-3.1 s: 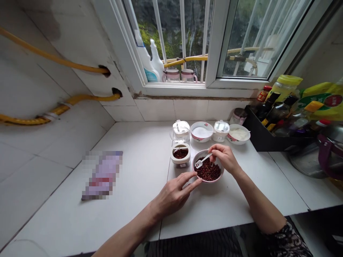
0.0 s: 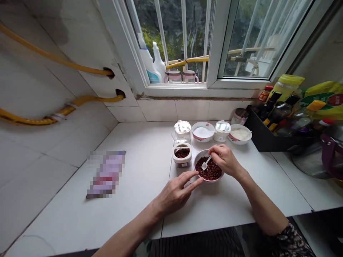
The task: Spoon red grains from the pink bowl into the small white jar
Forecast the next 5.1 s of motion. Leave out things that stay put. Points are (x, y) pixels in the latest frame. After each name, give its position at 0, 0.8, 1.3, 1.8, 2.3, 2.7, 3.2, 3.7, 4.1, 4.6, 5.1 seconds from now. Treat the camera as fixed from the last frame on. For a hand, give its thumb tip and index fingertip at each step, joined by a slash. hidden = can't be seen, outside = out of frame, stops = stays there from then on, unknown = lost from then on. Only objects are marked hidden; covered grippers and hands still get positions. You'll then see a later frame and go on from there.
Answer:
small white plastic spoon: (206, 163) (206, 160) (204, 152) (192, 150) (203, 164) (203, 163) (204, 160) (203, 164) (204, 167) (205, 164) (207, 165)
right hand: (213, 153)/(209, 158) (214, 150)/(212, 152) (214, 145)/(212, 146) (207, 151)/(200, 153) (210, 154)/(206, 159) (211, 153)/(208, 158) (213, 151)/(210, 156) (211, 154)/(208, 157) (211, 156)/(208, 161) (213, 154)/(210, 156) (214, 154)/(211, 157)

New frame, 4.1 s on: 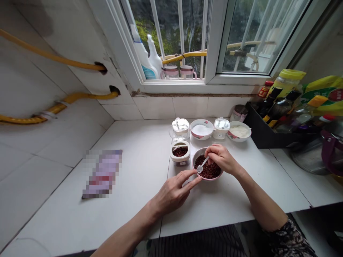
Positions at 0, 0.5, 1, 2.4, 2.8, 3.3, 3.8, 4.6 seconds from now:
small white plastic spoon: (203, 165) (204, 162) (205, 163) (190, 146) (204, 146) (203, 163) (209, 158) (207, 158)
right hand: (210, 154)/(207, 159) (212, 151)/(209, 154) (212, 152)/(210, 155) (203, 141)/(199, 143) (214, 143)/(210, 145) (209, 156)/(206, 161) (216, 150)/(214, 156) (215, 148)/(214, 151)

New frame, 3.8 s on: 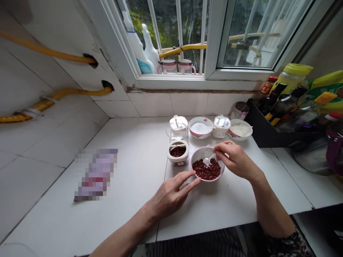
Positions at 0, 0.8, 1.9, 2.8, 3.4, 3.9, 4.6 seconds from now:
small white plastic spoon: (209, 158) (207, 158) (205, 160) (206, 153) (183, 150) (203, 158) (201, 160)
right hand: (216, 151)/(214, 157) (215, 148)/(215, 151) (211, 152)/(210, 155) (214, 143)/(214, 144) (194, 152)/(188, 154) (212, 149)/(207, 152) (211, 150)/(208, 153)

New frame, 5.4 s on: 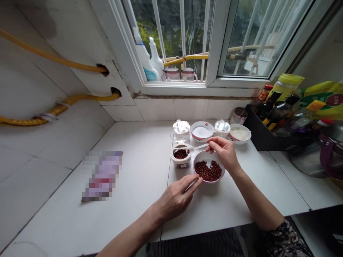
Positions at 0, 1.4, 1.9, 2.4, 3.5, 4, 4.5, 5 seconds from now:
small white plastic spoon: (198, 148) (206, 161) (205, 162) (206, 160) (205, 162) (205, 160) (186, 155) (202, 162)
left hand: (190, 188)/(204, 180) (199, 186)/(203, 176) stops
right hand: (208, 142)/(205, 144) (214, 152)/(211, 155) (213, 153)/(210, 158) (214, 151)/(212, 155) (212, 153)/(209, 157) (214, 150)/(212, 153) (199, 152)/(193, 152) (211, 154)/(207, 158)

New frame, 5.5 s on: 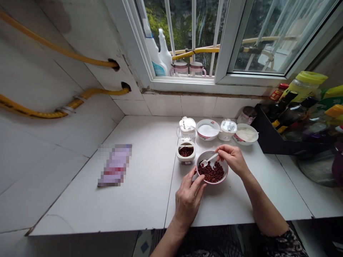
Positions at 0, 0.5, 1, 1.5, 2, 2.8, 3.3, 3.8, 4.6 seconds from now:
small white plastic spoon: (208, 160) (208, 160) (208, 162) (208, 163) (204, 146) (213, 159) (210, 160) stops
right hand: (218, 150)/(215, 154) (216, 152)/(212, 156) (216, 152)/(214, 155) (215, 153)/(213, 157) (215, 141)/(213, 142) (217, 152)/(213, 156) (219, 150)/(216, 154) (216, 152)/(213, 157) (217, 151)/(214, 153)

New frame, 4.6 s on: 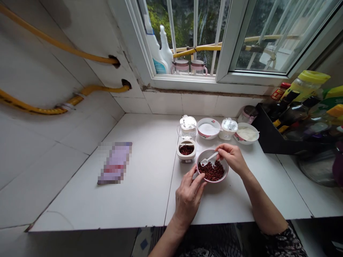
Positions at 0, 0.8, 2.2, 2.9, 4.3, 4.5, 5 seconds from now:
small white plastic spoon: (208, 159) (209, 151) (208, 160) (209, 158) (208, 160) (209, 159) (202, 143)
right hand: (217, 149)/(215, 152) (222, 145)/(217, 147) (217, 151)/(214, 155) (217, 148)/(216, 151) (218, 150)/(215, 152) (217, 149)/(215, 152) (214, 140)/(211, 141)

